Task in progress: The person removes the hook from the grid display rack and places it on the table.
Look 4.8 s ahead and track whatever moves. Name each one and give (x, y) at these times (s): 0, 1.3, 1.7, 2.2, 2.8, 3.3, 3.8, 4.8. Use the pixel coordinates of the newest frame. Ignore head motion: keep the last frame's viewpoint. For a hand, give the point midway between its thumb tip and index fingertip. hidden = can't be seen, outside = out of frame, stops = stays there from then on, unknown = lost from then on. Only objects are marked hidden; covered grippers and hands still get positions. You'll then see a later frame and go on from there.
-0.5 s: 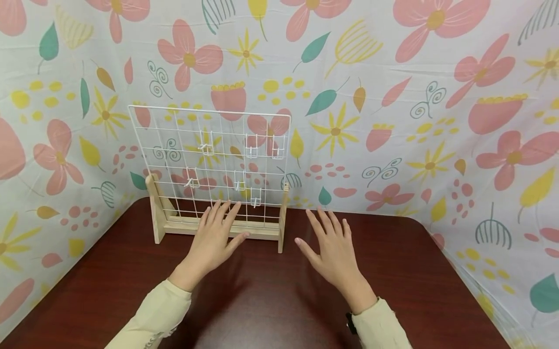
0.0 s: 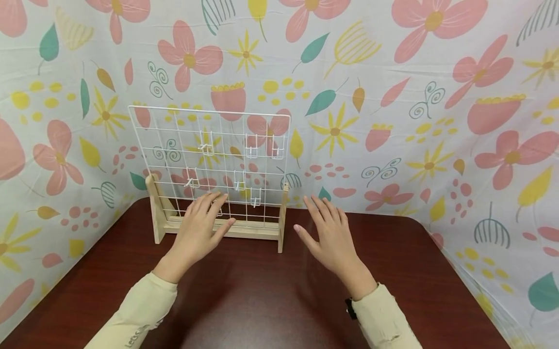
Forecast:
left hand: (240, 209) (182, 174) (164, 169) (149, 170) (150, 173) (157, 175) stops
right hand: (309, 214) (299, 174) (293, 163) (288, 157) (285, 153) (285, 151) (285, 153) (284, 146)

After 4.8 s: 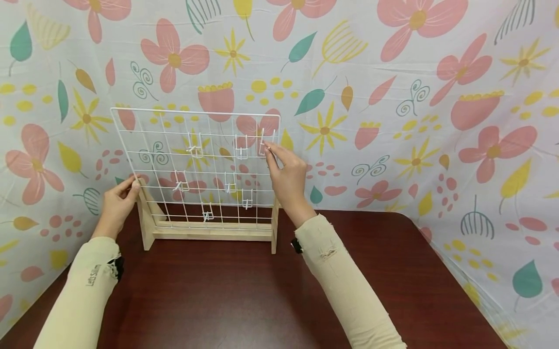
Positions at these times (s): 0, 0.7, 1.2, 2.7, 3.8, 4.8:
white metal hook: (266, 142) (279, 150) (282, 157) (298, 189) (303, 217) (299, 236)
right hand: (274, 146) (284, 153) (288, 161) (306, 195) (312, 225) (309, 247)

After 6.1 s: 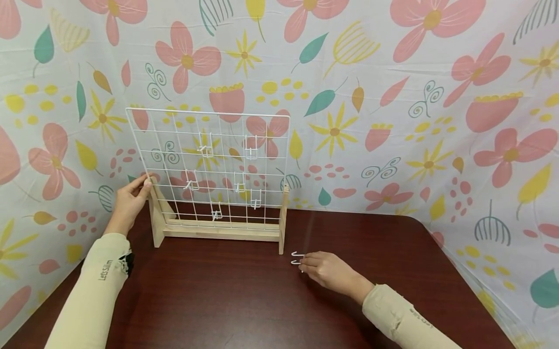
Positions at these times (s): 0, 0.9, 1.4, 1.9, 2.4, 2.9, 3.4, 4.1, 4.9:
right hand: (311, 270) (309, 280) (310, 285) (308, 284) (302, 276) (292, 261) (282, 242) (266, 218) (263, 206)

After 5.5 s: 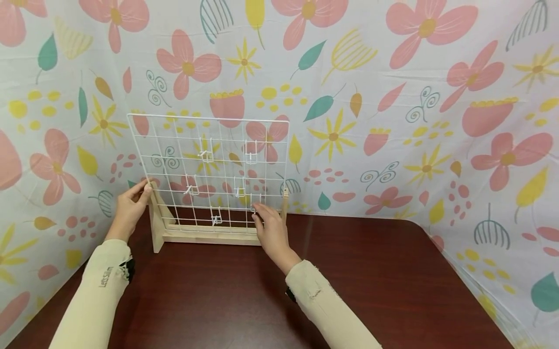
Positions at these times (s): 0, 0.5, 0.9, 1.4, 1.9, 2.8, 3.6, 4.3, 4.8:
white metal hook: (256, 205) (256, 203) (256, 201) (257, 199) (258, 200) (269, 212) (276, 228) (276, 244) (274, 251)
right hand: (261, 210) (259, 210) (259, 209) (260, 208) (263, 210) (275, 224) (288, 241) (288, 257) (288, 265)

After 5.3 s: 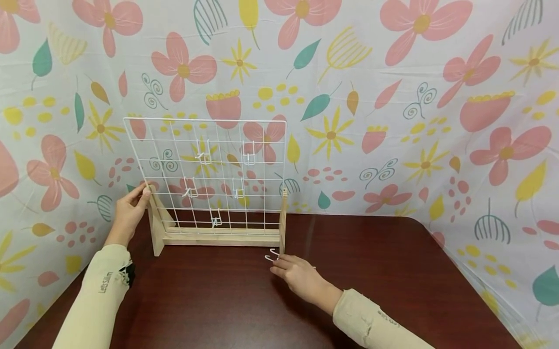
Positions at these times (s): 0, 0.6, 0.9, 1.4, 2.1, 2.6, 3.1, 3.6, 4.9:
white metal hook: (274, 257) (275, 263) (274, 265) (274, 267) stops
right hand: (287, 271) (284, 276) (283, 279) (282, 284) (281, 287) (280, 285) (278, 266) (276, 240) (264, 172)

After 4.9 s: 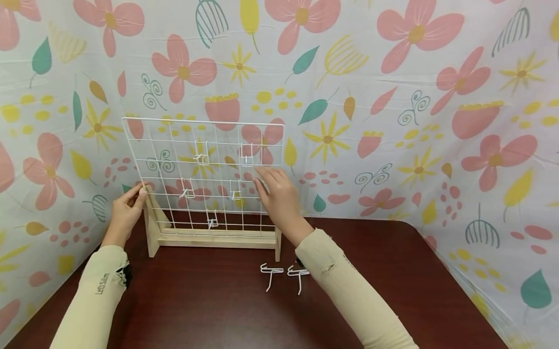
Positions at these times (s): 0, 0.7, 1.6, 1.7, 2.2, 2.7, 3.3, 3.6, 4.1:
white metal hook: (246, 157) (246, 156) (250, 150) (251, 150) (250, 157) (256, 171) (256, 195) (253, 206) (247, 222)
right hand: (262, 174) (255, 159) (255, 157) (255, 156) (255, 165) (264, 182) (269, 205) (265, 216) (259, 231)

